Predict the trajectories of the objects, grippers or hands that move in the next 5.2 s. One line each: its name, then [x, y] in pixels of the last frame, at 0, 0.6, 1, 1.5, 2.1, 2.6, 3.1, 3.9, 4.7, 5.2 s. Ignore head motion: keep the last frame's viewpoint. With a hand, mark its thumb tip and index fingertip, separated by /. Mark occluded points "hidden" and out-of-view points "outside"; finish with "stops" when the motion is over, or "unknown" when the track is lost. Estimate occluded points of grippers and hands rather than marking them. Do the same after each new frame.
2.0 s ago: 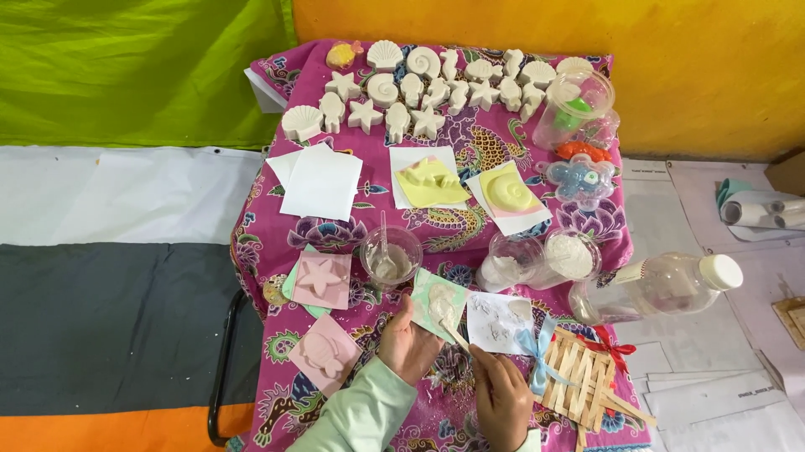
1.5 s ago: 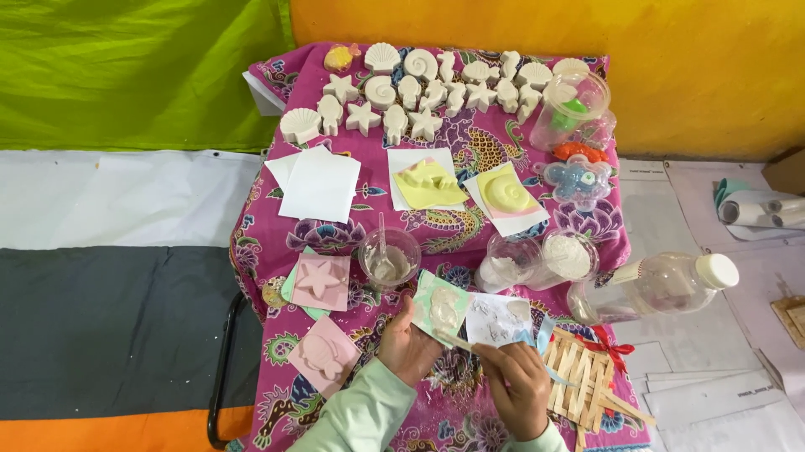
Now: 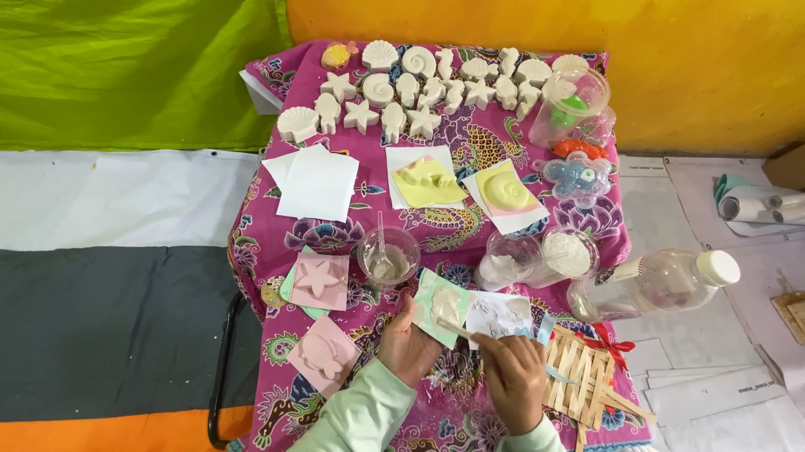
wooden popsicle stick: [459, 330] [461, 318] [462, 311] [466, 312] [464, 306] [456, 325] [470, 312] [457, 329] [462, 329] [449, 333]
right hand: [481, 345]/[478, 336] [480, 335]/[480, 324] [482, 331]/[481, 318] [485, 335]/[483, 321] [490, 316]/[483, 305] [483, 331]/[473, 320] [496, 328]/[490, 317] [476, 343]/[472, 333] [480, 345]/[479, 338] [470, 348]/[468, 339]

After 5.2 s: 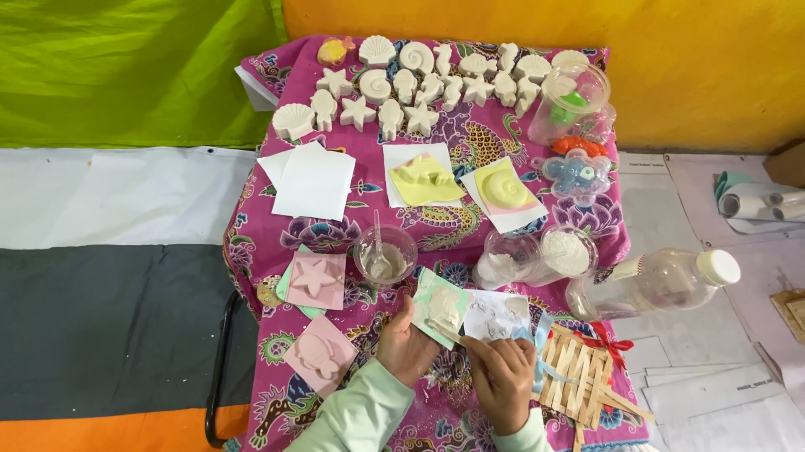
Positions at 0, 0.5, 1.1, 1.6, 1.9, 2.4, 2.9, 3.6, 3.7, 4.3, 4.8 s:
wooden popsicle stick: [448, 333] [460, 334] [465, 322] [454, 333] [459, 333] [472, 324] [464, 328] [461, 317] [468, 312] [465, 336] [463, 325]
right hand: [468, 348]/[466, 339] [480, 347]/[477, 341] [480, 344]/[479, 333] [473, 353]/[471, 341] [478, 352]/[475, 341] [489, 345]/[486, 334] [478, 354]/[474, 339] [482, 333]/[477, 322] [493, 328]/[489, 317] [488, 347]/[485, 342] [488, 341]/[485, 333]

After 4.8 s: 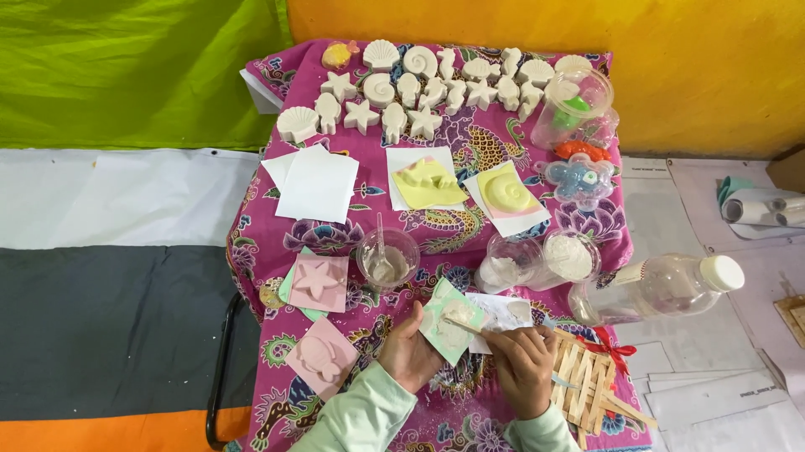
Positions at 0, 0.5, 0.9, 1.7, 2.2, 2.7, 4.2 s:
wooden popsicle stick: [464, 326] [482, 313] [477, 315] [469, 327] [470, 328] [452, 329] [471, 323]
right hand: [489, 342]/[487, 335] [502, 337]/[497, 327] [497, 332]/[494, 323] [494, 337]/[489, 330] [489, 360]/[486, 344] [475, 353]/[470, 340] [488, 351]/[488, 338]

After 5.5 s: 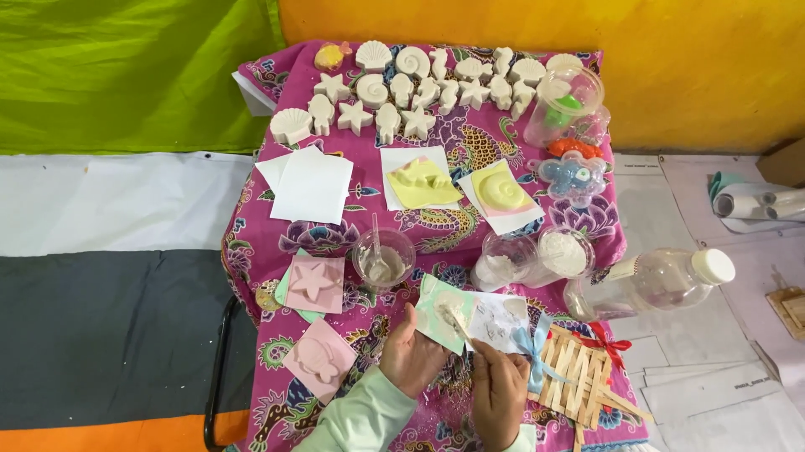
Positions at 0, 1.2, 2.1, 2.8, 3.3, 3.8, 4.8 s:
wooden popsicle stick: [459, 326] [467, 320] [459, 330] [464, 332] [482, 318] [458, 319] [476, 319]
right hand: [475, 358]/[474, 344] [490, 341]/[486, 331] [485, 347]/[480, 340] [493, 339]/[488, 336] [506, 335]/[500, 324] [480, 337]/[475, 328] [498, 340]/[497, 331]

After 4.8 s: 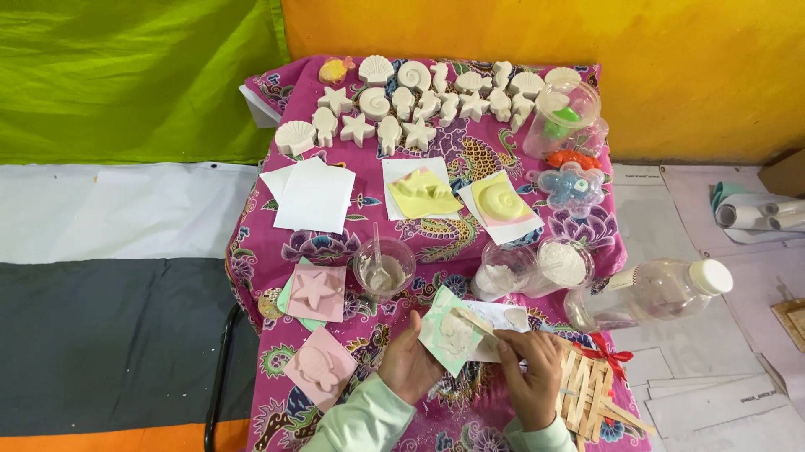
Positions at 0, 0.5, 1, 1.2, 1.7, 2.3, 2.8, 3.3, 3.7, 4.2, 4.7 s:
wooden popsicle stick: [475, 323] [471, 345] [463, 337] [466, 333] [471, 328] [460, 331] [455, 354] [471, 329] [470, 329] [468, 332] [458, 342]
right hand: [498, 344]/[496, 335] [495, 358]/[492, 353] [490, 354]/[486, 347] [491, 354]/[492, 347] [491, 349]/[490, 343] [488, 344]/[480, 332] [483, 368]/[481, 364] [500, 351]/[495, 339] [490, 357]/[485, 345] [492, 354]/[486, 345] [486, 350]/[479, 345]

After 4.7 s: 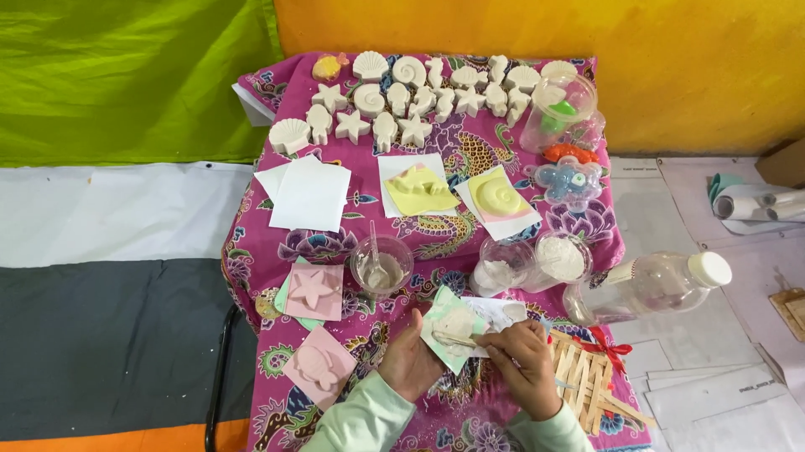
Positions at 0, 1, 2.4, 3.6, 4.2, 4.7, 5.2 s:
mint green silicone mold: [453, 329] [449, 328] [450, 324] [447, 324] [443, 321] stops
wooden popsicle stick: [458, 340] [474, 322] [454, 343] [480, 318] [468, 329] [468, 333] [454, 340]
left hand: [414, 311]/[455, 305] [410, 310]/[449, 303] [412, 305]/[451, 299] [409, 308]/[449, 300] [404, 307]/[441, 298] stops
right hand: [485, 348]/[479, 343] [496, 340]/[494, 329] [483, 354]/[474, 350] [503, 339]/[497, 328] [474, 369]/[477, 354] [481, 369]/[482, 355] [484, 365]/[482, 339]

